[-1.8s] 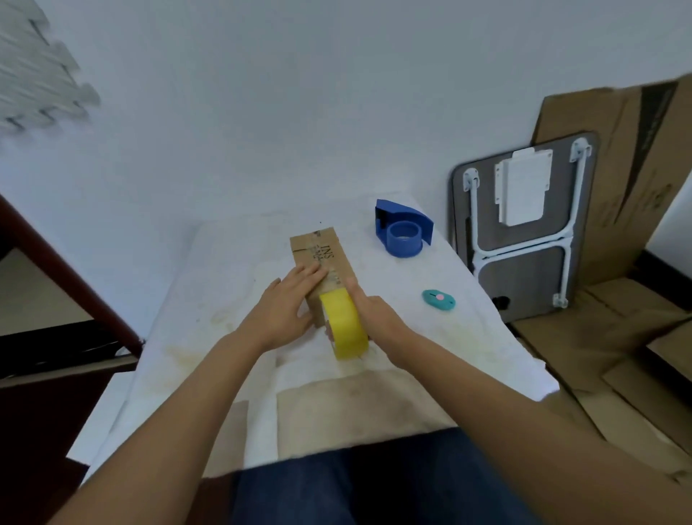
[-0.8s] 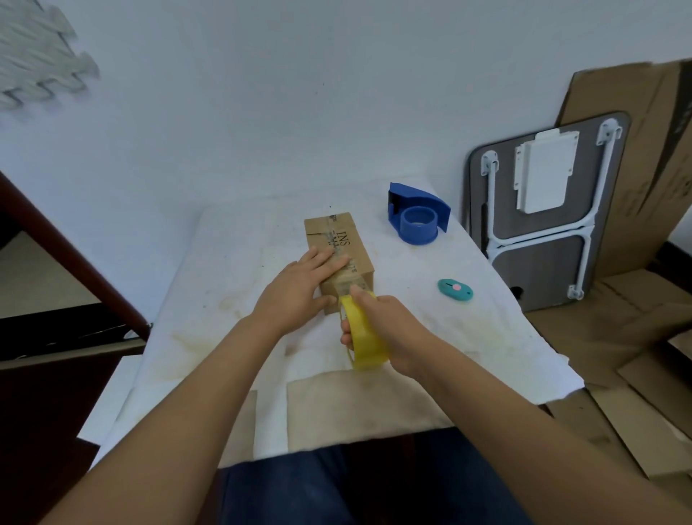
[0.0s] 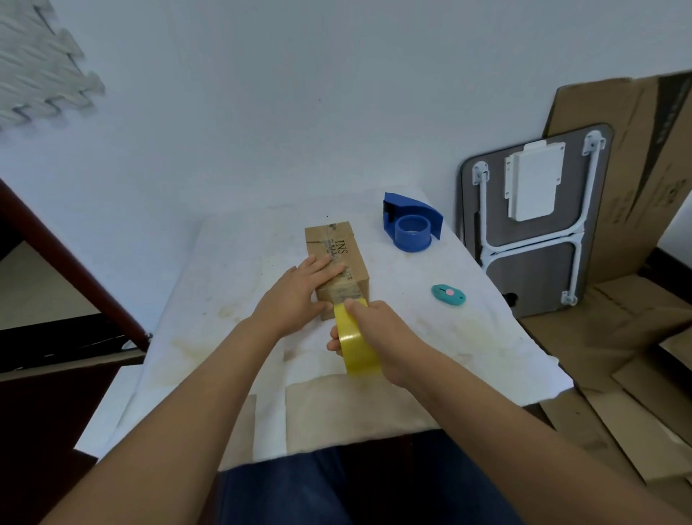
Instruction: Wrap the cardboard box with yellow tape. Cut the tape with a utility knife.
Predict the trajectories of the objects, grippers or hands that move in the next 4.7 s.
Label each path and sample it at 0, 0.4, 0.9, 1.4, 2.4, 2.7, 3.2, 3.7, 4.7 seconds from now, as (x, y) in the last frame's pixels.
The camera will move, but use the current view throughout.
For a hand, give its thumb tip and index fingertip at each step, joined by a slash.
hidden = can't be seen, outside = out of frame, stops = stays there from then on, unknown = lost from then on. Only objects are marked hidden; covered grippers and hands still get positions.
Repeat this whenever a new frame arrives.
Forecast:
small teal utility knife: (449, 294) (449, 294) (449, 294) (449, 294) (449, 294) (449, 294) (440, 290) (400, 280) (371, 249)
left hand: (330, 301)/(340, 260) (331, 273)/(342, 258) (346, 281)/(341, 263) (343, 288)/(336, 266) (345, 289)/(339, 268) (344, 292)/(339, 272) (344, 291)/(340, 271) (347, 291)/(344, 261) (330, 270)/(338, 258)
right hand: (346, 302)/(336, 312) (347, 309)/(342, 320) (341, 306)/(331, 320) (345, 298)/(333, 312) (346, 290)/(332, 301) (409, 282)/(404, 285) (439, 288)/(449, 284) (399, 275)/(393, 269) (368, 243)/(364, 252)

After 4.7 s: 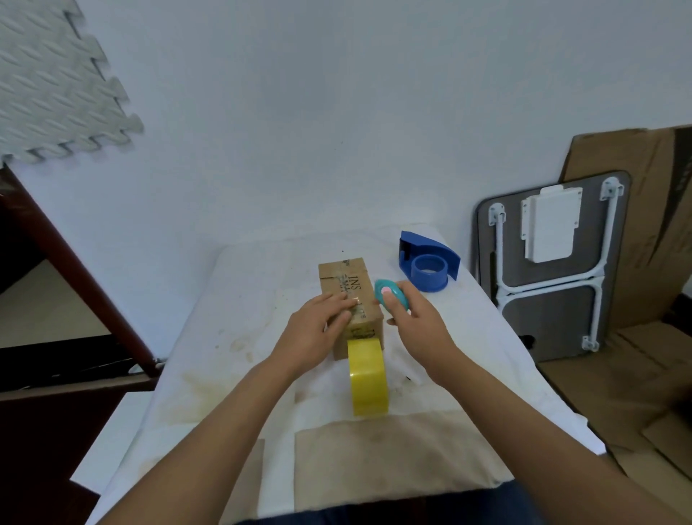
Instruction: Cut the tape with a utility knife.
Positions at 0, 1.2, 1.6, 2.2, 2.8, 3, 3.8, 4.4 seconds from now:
yellow tape roll: (368, 377) (342, 380) (340, 385) (338, 390) (331, 399) (328, 403) stops
small teal utility knife: (390, 293) (365, 308) (367, 300) (363, 300) (363, 300) (364, 300) (362, 299) (358, 310)
left hand: (347, 311)/(355, 297) (358, 349)/(351, 347) (355, 337)/(356, 349) (352, 352)/(363, 363) (353, 360)/(359, 372) (352, 362)/(357, 379) (343, 359)/(352, 378) (347, 363)/(358, 367)
right hand: (387, 286)/(383, 295) (361, 304)/(367, 299) (364, 295)/(363, 301) (360, 291)/(364, 300) (359, 293)/(364, 304) (359, 292)/(365, 303) (359, 291)/(365, 299) (354, 306)/(357, 313)

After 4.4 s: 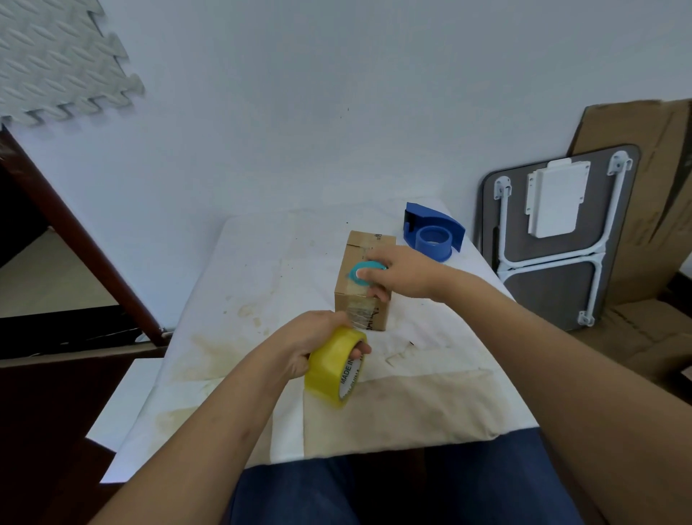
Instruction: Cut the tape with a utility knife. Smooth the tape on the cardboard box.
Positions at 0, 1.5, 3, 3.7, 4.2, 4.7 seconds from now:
yellow tape roll: (336, 366) (336, 366) (335, 369) (327, 372) (397, 340) (482, 307)
small teal utility knife: (367, 273) (359, 312) (443, 305) stops
left hand: (354, 325)/(364, 330) (358, 320)/(358, 330) (356, 325)/(363, 335) (347, 332)/(344, 332) (392, 306)/(392, 300) (441, 294)/(438, 275)
right hand: (361, 270)/(364, 278) (362, 311)/(370, 316) (345, 299)/(343, 278) (360, 299)/(347, 280) (401, 298)/(398, 295) (482, 279)/(477, 281)

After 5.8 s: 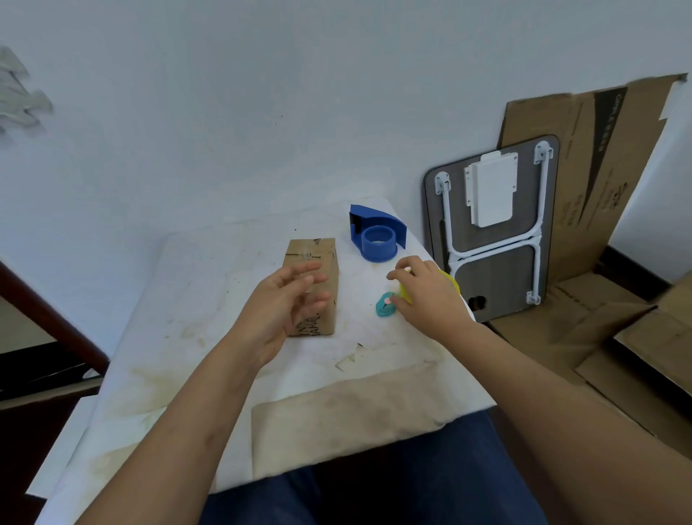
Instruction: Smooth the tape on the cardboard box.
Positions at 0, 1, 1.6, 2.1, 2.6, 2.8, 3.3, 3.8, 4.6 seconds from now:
left hand: (311, 279)/(321, 266) (275, 316)/(304, 275) (273, 311)/(306, 275) (288, 313)/(316, 274) (306, 293)/(318, 275) (325, 297)/(319, 279) (323, 304)/(318, 275) (321, 314)/(314, 288) (316, 320)/(314, 281)
right hand: (392, 291)/(390, 271) (320, 336)/(322, 326) (319, 322)/(316, 321) (317, 325)/(315, 324) (322, 328)/(319, 329) (323, 328)/(320, 328) (324, 327)/(320, 328) (351, 323)/(350, 319) (320, 316)/(315, 276)

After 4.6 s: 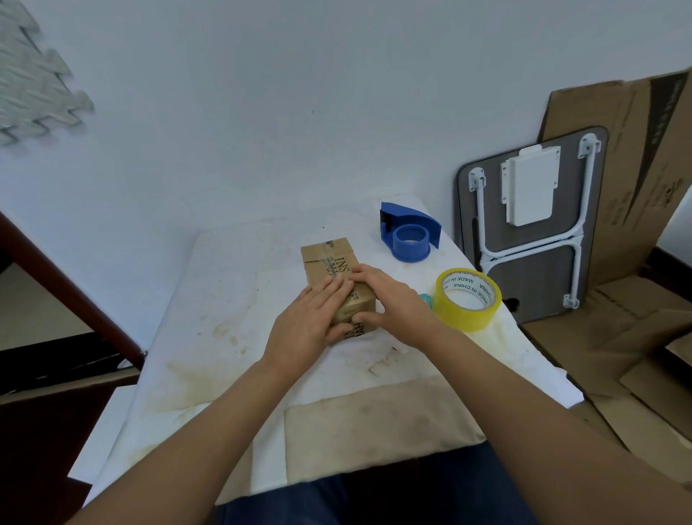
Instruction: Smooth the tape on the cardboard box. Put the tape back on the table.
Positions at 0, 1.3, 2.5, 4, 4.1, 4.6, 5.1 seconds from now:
small cardboard box: (338, 285) (313, 248) (311, 255) stops
yellow tape roll: (467, 300) (463, 312) (411, 319) (362, 360) stops
left hand: (350, 322)/(346, 281) (322, 259)/(323, 236) (376, 273)/(388, 265) (351, 321)/(353, 308) (353, 322)/(354, 308) (351, 320)/(356, 321) (354, 318)/(357, 317)
right hand: (353, 318)/(348, 277) (424, 284)/(431, 256) (409, 271)/(407, 273) (369, 316)/(359, 303) (370, 317)/(360, 301) (356, 327)/(358, 299) (372, 314)/(369, 309)

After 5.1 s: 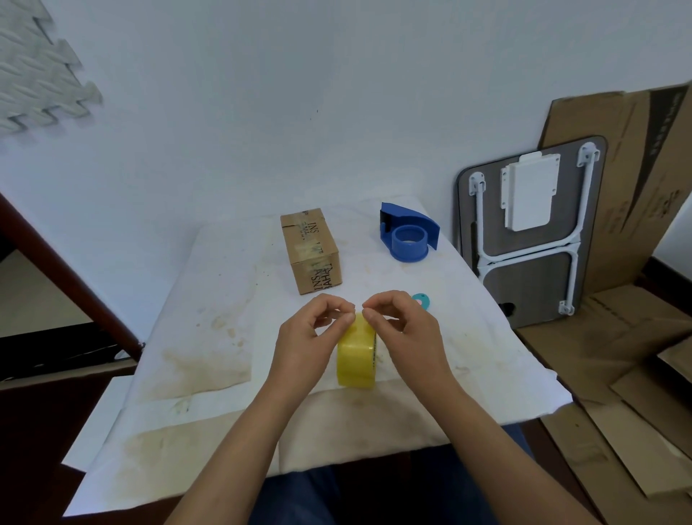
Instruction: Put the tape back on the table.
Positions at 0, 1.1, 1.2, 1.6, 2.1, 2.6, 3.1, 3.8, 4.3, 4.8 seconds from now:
yellow tape roll: (356, 352) (356, 350) (355, 349) (355, 349) (356, 348) (356, 349) (357, 346) (364, 354) (420, 288) (420, 295)
left hand: (350, 313)/(354, 312) (347, 308)/(344, 306) (346, 308)/(348, 304) (344, 311)/(353, 303) (348, 306)/(353, 308) (351, 302)/(351, 307) (350, 303)/(353, 308) (333, 316)/(351, 316) (329, 295)/(341, 296) (330, 305)/(342, 309)
right hand: (368, 309)/(365, 305) (368, 310)/(359, 306) (367, 310)/(359, 305) (366, 310)/(359, 301) (366, 306)/(359, 304) (363, 306)/(364, 308) (363, 304)/(365, 307) (370, 318)/(369, 327) (421, 292)/(416, 297) (416, 304)/(413, 301)

